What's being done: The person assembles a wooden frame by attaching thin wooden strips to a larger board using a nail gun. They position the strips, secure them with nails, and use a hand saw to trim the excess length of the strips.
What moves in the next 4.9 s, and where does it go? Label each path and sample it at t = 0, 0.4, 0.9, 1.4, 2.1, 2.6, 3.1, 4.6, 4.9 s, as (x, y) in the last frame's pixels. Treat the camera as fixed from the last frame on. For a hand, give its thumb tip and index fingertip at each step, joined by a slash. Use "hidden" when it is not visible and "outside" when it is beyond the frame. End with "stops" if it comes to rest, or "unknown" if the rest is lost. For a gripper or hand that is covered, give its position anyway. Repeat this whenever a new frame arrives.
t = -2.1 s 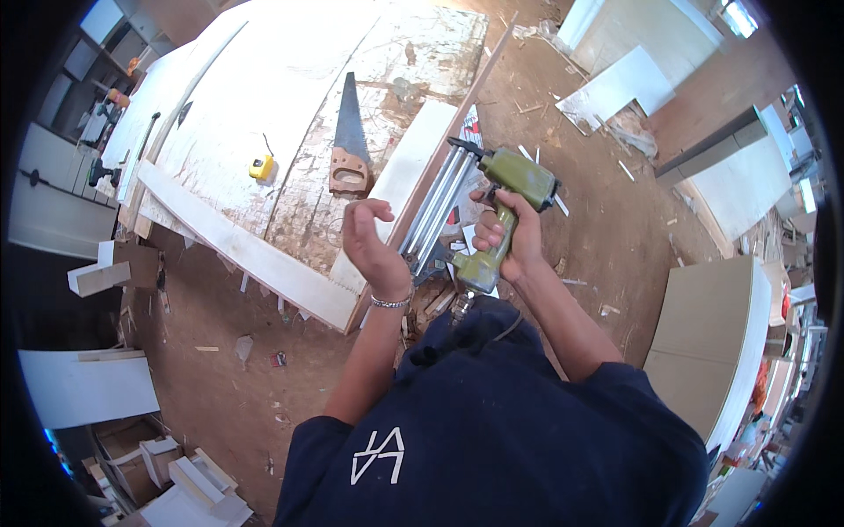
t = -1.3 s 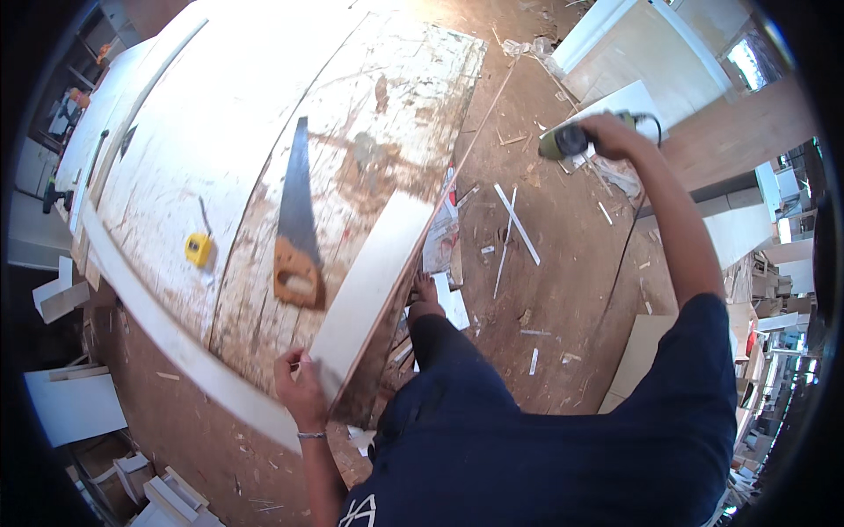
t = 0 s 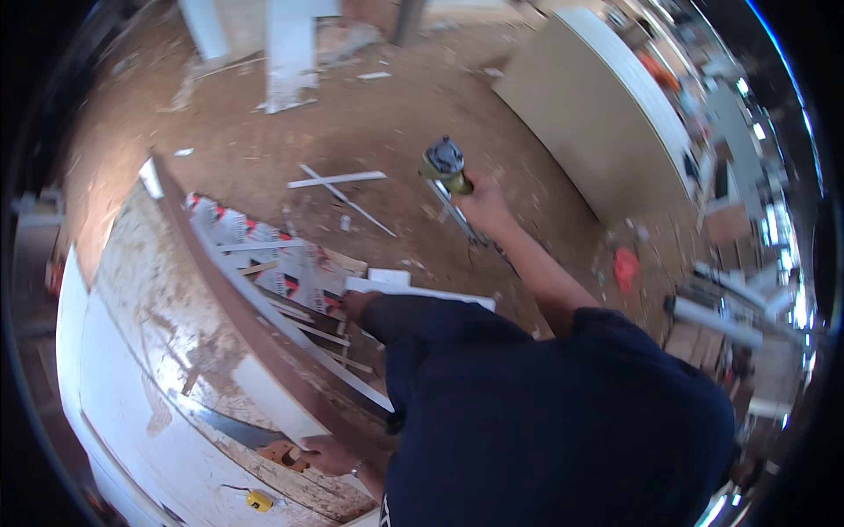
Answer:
green pneumatic nail gun: (451, 182) (609, 218) (742, 230) (693, 161) (660, 134) hidden hidden hidden hidden
L-shaped wooden frame: (306, 424) (306, 424) (306, 424) (306, 424) (306, 424) (306, 424) (306, 424) (390, 410) (389, 420)
left hand: (299, 442)/(305, 446) (270, 421)/(266, 425) (448, 230)/(443, 239) (507, 169)/(511, 178) (559, 283)/(553, 288) (561, 309)/(557, 308) (542, 376)/(537, 370) (344, 521)/(337, 503) (340, 509)/(330, 497)
right hand: (455, 200)/(457, 184) (615, 215)/(612, 215) (737, 222)/(743, 223) (695, 176)/(688, 156) (653, 130)/(658, 119) (561, 95)/(551, 91) (430, 331)/(412, 345) (312, 429)/(306, 399) (333, 476)/(315, 442)

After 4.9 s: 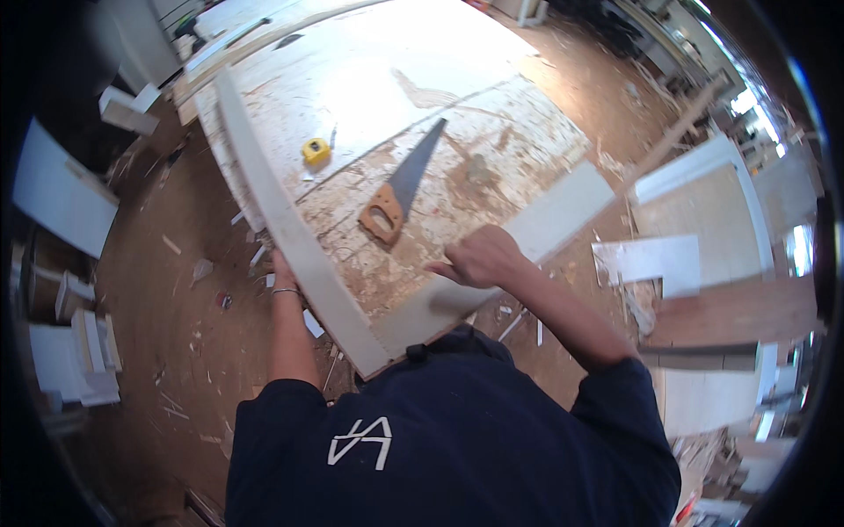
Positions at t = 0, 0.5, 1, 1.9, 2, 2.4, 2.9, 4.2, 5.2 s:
L-shaped wooden frame: (406, 329) (392, 330) (356, 274) (437, 249) (436, 252) (431, 252) (414, 277) (413, 273) (466, 215)
hand saw with wooden handle: (402, 184) (402, 184) (402, 184) (402, 184) (402, 184) (402, 184) (402, 184) (420, 181) (633, 111)
left hand: (280, 236)/(298, 232) (213, 224)/(232, 215) (182, 247)/(194, 242) (285, 217)/(340, 218) (289, 225)/(348, 226) (315, 224)/(367, 225) (391, 318)/(386, 315) (485, 235)/(472, 228) (529, 185)/(523, 177)
right hand: (433, 269)/(468, 265) (445, 263)/(475, 258) (420, 255)/(419, 243) (479, 228)/(479, 221) (476, 227)/(474, 223) (482, 226)/(482, 227) (484, 229)/(483, 226) (397, 239)/(389, 225) (662, 135)/(661, 127)

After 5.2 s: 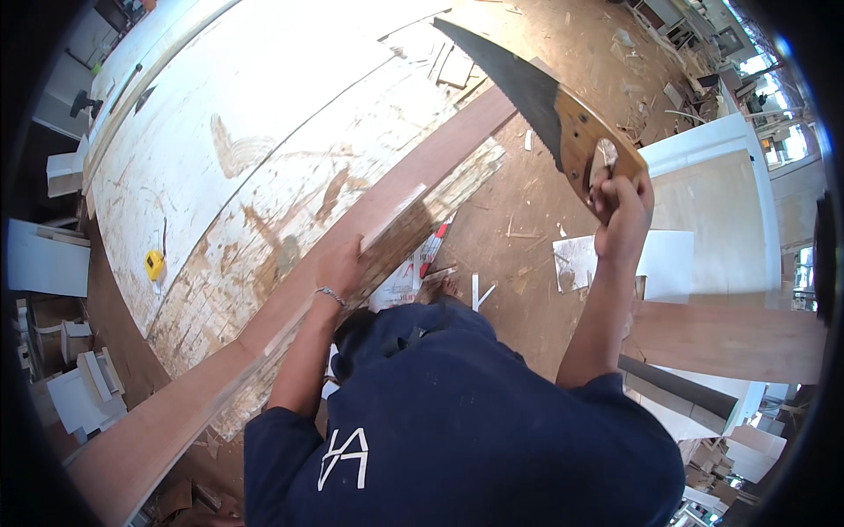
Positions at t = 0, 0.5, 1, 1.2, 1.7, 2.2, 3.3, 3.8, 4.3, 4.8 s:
L-shaped wooden frame: (268, 329) (315, 269) (330, 246) (335, 240) (361, 216) (380, 204) (394, 187) (385, 198) stops
hand saw with wooden handle: (547, 112) (551, 130) (532, 125) (519, 119) (493, 120) (486, 124) (505, 135) (496, 129) (487, 126) (508, 136)
left hand: (365, 256)/(359, 241) (405, 196)/(398, 184) (427, 179)/(419, 165) (432, 175)/(424, 163) (449, 150)/(442, 135) (461, 143)/(447, 132) (459, 144)/(444, 127) stops
right hand: (606, 181)/(610, 156) (584, 183)/(580, 172) (553, 172)/(552, 159) (548, 166)/(546, 151) (528, 160)/(526, 138) (524, 172)/(520, 145) (541, 184)/(535, 155) (531, 170)/(525, 141) (528, 178)/(522, 148) (540, 184)/(537, 155)

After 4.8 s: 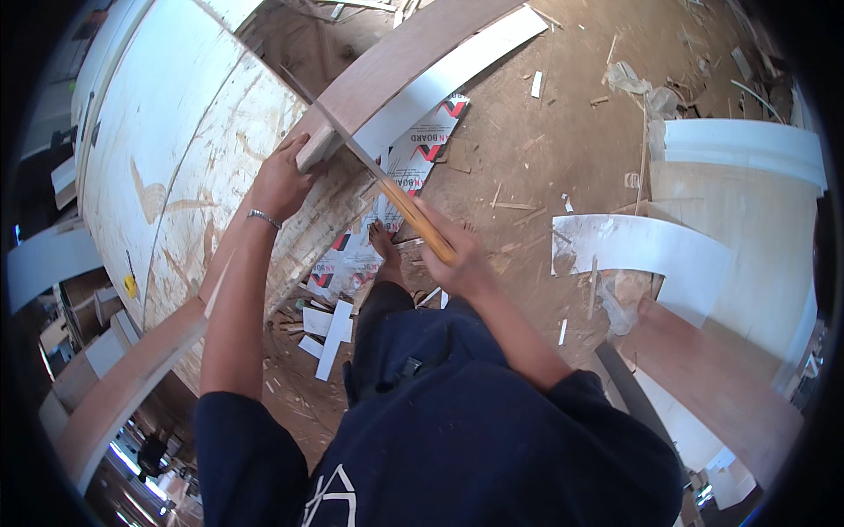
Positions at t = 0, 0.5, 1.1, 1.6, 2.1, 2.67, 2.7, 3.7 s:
hand saw with wooden handle: (369, 163) (376, 171) (362, 135) (341, 137) (338, 141) (339, 158) stops
left hand: (321, 167)/(306, 138) (321, 167)/(306, 138) (326, 157)/(308, 139) (336, 169)/(320, 154) (334, 171)/(319, 147) (333, 174)/(318, 149) (334, 173)/(319, 148) (332, 169)/(308, 133)
right hand: (424, 240)/(417, 195) (426, 253)/(422, 207) (412, 221)/(412, 167) (396, 219)/(391, 163) (398, 221)/(388, 160) (395, 259)/(384, 181) (397, 261)/(386, 183) (400, 250)/(389, 181)

